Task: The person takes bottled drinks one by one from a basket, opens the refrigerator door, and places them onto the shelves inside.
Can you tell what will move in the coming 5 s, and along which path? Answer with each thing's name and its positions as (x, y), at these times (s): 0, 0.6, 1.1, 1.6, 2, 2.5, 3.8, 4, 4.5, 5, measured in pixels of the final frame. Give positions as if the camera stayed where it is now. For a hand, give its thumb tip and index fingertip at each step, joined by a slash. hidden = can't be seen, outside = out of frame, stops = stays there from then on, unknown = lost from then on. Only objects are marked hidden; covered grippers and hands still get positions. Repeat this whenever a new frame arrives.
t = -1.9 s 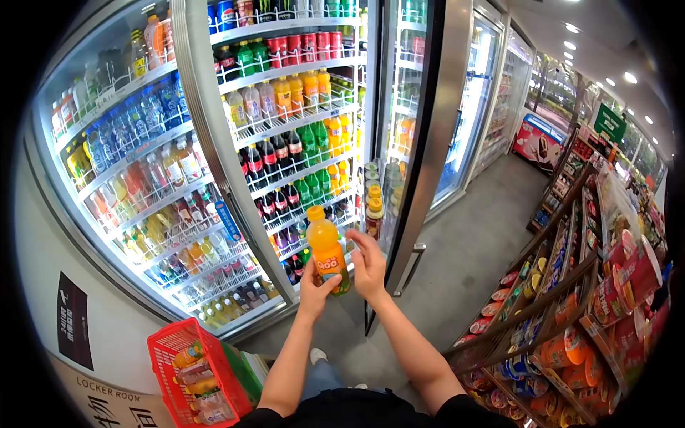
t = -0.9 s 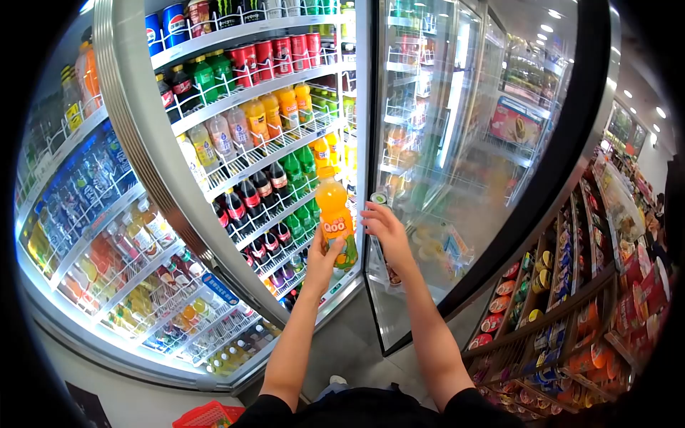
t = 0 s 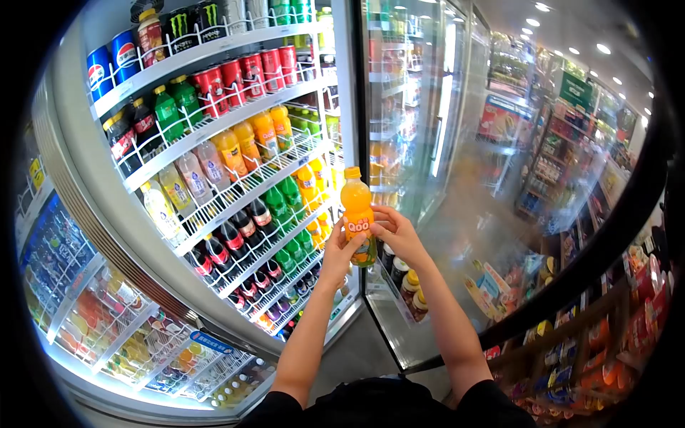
orange Qoo juice bottle: (359, 216) (295, 160) (282, 125) (279, 126) (272, 131) (266, 132) stops
left hand: (360, 231)/(344, 212) (304, 176)/(290, 164) (288, 139)/(273, 123) (286, 143)/(271, 132) (281, 145)/(259, 134) (293, 174)/(276, 157) outside outside outside outside
right hand: (369, 223)/(368, 207) (308, 168)/(306, 157) (295, 133)/(293, 122) (288, 135)/(285, 130) (281, 140)/(286, 132) (295, 170)/(305, 154) (206, 395)/(205, 400) (199, 412)/(199, 417) outside outside

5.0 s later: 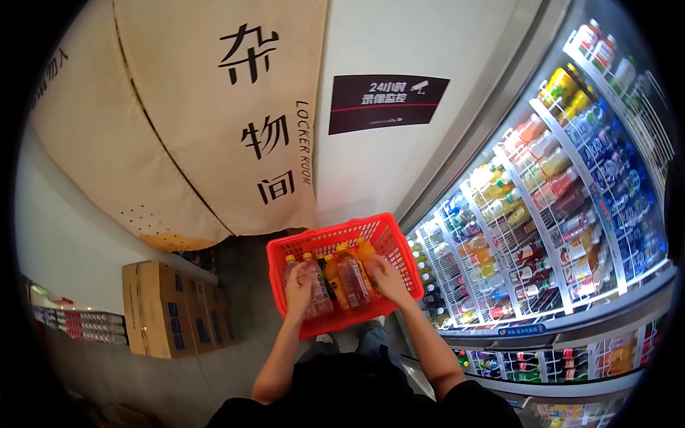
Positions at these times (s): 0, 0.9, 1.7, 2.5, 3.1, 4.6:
brown tea bottle with yellow cap: (351, 277) (342, 273) (384, 282) (490, 356) (503, 375) (497, 371)
glass refrigerator door: (557, 410) (557, 410) (557, 410) (557, 410) (594, 402) (585, 394)
left hand: (306, 273)/(304, 265) (346, 282)/(328, 266) (376, 288)/(376, 273) (488, 376)/(496, 351) (498, 392)/(509, 372) (491, 383)/(504, 365)
right hand: (374, 262)/(371, 257) (354, 274)/(353, 269) (387, 301)/(386, 287) (488, 377)/(494, 364) (554, 372)/(551, 369) (543, 376)/(528, 377)

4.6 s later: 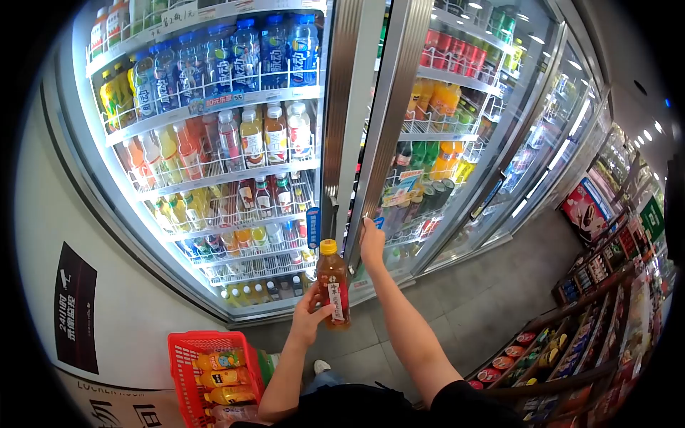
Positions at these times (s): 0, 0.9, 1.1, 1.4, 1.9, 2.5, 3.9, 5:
brown tea bottle with yellow cap: (333, 285) (488, 387) (513, 385) (530, 356) (546, 220) (537, 181) (502, 105) (484, 105)
glass refrigerator door: (430, 150) (468, 212) (502, 232) (530, 231) (568, 220) stops
left hand: (334, 307)/(324, 281) (449, 382)/(443, 351) (471, 379)/(467, 348) (490, 352)/(485, 323) (515, 228)/(505, 205) (515, 193)/(507, 177) (489, 119)/(486, 104) (474, 118)/(467, 109)
right hand: (368, 220)/(363, 238) (487, 320)/(479, 334) (517, 329)/(506, 335) (539, 343)/(544, 342) (529, 215)/(525, 201) (524, 191)/(528, 179) (499, 121)/(501, 114) (478, 120)/(484, 109)

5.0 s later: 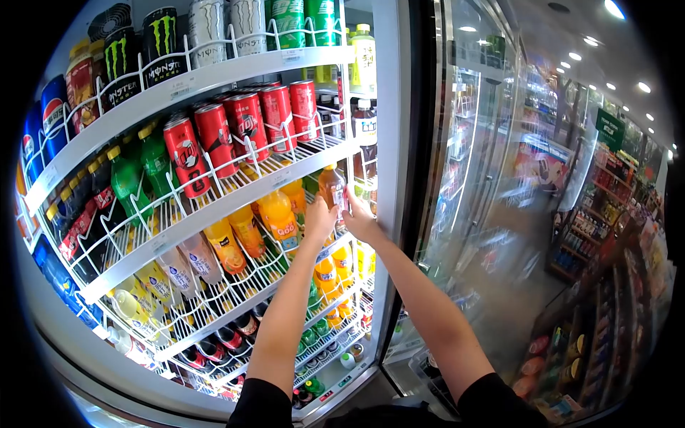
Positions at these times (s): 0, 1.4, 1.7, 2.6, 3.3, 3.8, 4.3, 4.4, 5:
left hand: (338, 209)/(324, 197) outside outside unknown
right hand: (344, 213)/(349, 186) outside outside outside unknown

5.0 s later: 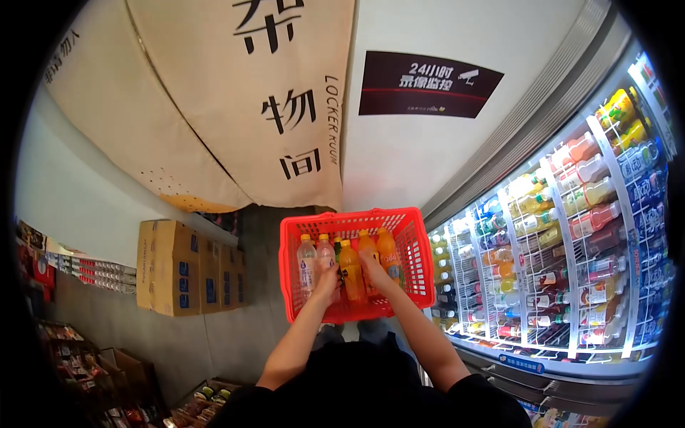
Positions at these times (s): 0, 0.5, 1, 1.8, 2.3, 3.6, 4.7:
orange juice bottle with black logo: (351, 271) (350, 271) (351, 271) (347, 268) (405, 319) (490, 417) (476, 418)
glass refrigerator door: (562, 412) (562, 412) (562, 412) (562, 412) (562, 412) hidden outside
left hand: (337, 262)/(342, 265) (343, 267)/(351, 275) (352, 272)/(358, 279) (341, 291)/(339, 273) (390, 336)/(392, 314) (472, 427)/(484, 414) (456, 424)/(470, 415)
right hand: (361, 251)/(353, 248) (359, 264)/(360, 265) (358, 270)/(361, 268) (342, 303)/(365, 270) (390, 351)/(423, 319) (540, 405)/(530, 397) outside

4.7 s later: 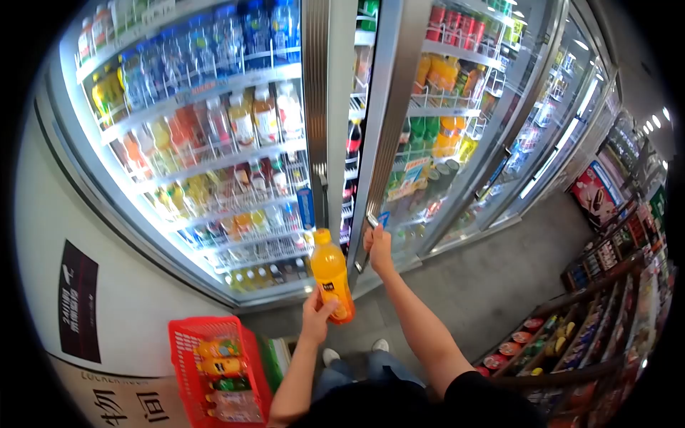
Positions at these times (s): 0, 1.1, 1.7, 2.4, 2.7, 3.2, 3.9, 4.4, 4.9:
orange juice bottle with black logo: (332, 277) (463, 354) (470, 288) (447, 181) (455, 178) (444, 106) (430, 67) (420, 75) (420, 76)
glass refrigerator door: (433, 139) (519, 228) (574, 197) stops
left hand: (336, 300)/(332, 282) (461, 374)/(458, 353) (470, 308)/(463, 288) (448, 196)/(441, 185) (454, 191)/(450, 180) (442, 122)/(435, 107) (430, 78)/(423, 65) (421, 89)/(412, 83) (419, 88)/(409, 74)
right hand: (380, 225)/(376, 243) (496, 333)/(522, 323) (479, 303)/(480, 285) (456, 195)/(455, 183) (463, 191)/(463, 181) (451, 120)/(452, 111) (434, 81)/(439, 68) (429, 84)/(431, 77) (427, 91)/(433, 79)

